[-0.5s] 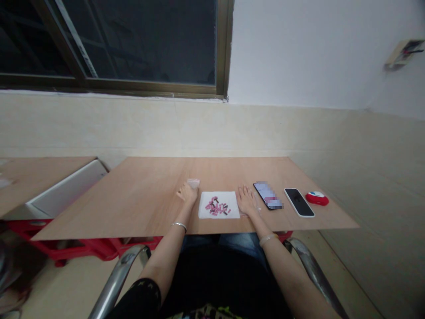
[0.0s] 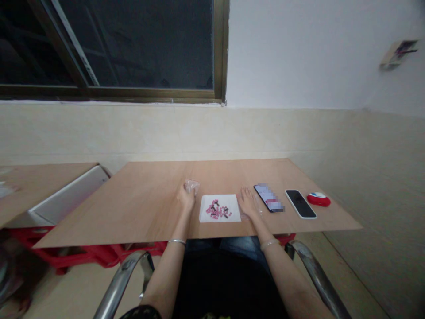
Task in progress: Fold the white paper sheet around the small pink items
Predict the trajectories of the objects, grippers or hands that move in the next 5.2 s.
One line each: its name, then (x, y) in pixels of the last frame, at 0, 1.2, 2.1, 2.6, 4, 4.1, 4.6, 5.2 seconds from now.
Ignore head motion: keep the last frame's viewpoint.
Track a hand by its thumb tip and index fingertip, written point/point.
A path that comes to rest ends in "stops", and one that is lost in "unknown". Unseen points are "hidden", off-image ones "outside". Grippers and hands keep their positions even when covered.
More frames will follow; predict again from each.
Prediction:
left hand: (193, 189)/(188, 184) (233, 197)/(233, 199) (232, 194)/(234, 205) (232, 196)/(231, 210) (226, 197)/(227, 207) (226, 197)/(226, 208) (227, 193)/(228, 210) (226, 192)/(226, 203)
right hand: (241, 195)/(244, 188) (232, 194)/(231, 196) (229, 194)/(232, 201) (228, 193)/(227, 204) (228, 197)/(228, 205) (227, 198)/(228, 206) (225, 196)/(226, 206) (223, 193)/(225, 205)

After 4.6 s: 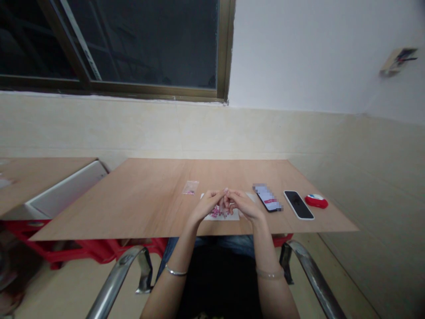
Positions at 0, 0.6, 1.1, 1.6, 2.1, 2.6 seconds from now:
left hand: (227, 191)/(227, 208) (226, 190)/(226, 201) (223, 189)/(222, 199) (221, 194)/(221, 196) (221, 197)/(222, 194) (214, 197)/(221, 189)
right hand: (225, 194)/(226, 204) (223, 191)/(224, 203) (222, 191)/(223, 201) (228, 191)/(227, 197) (224, 194)/(223, 198) (229, 189)/(228, 193)

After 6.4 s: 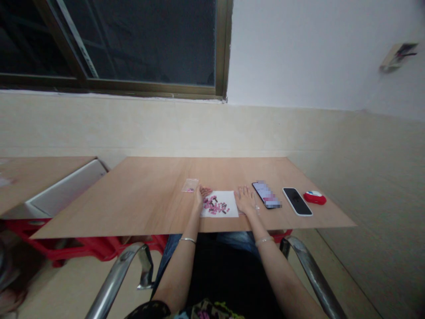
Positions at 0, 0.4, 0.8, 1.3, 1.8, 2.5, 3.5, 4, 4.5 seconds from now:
small clear plastic bag: (190, 185) (190, 185) (191, 184) (206, 172) (208, 189) (216, 194) (220, 193) (224, 192) (216, 192)

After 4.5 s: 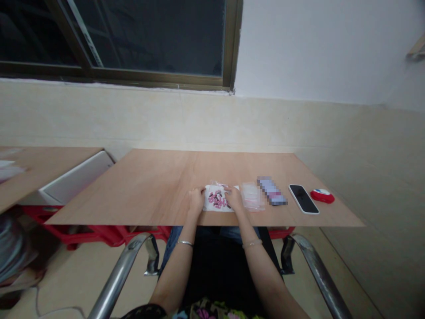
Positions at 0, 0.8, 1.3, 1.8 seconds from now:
left hand: (206, 192)/(208, 189) (219, 189)/(219, 187) (211, 185)/(210, 183) (215, 183)/(217, 187)

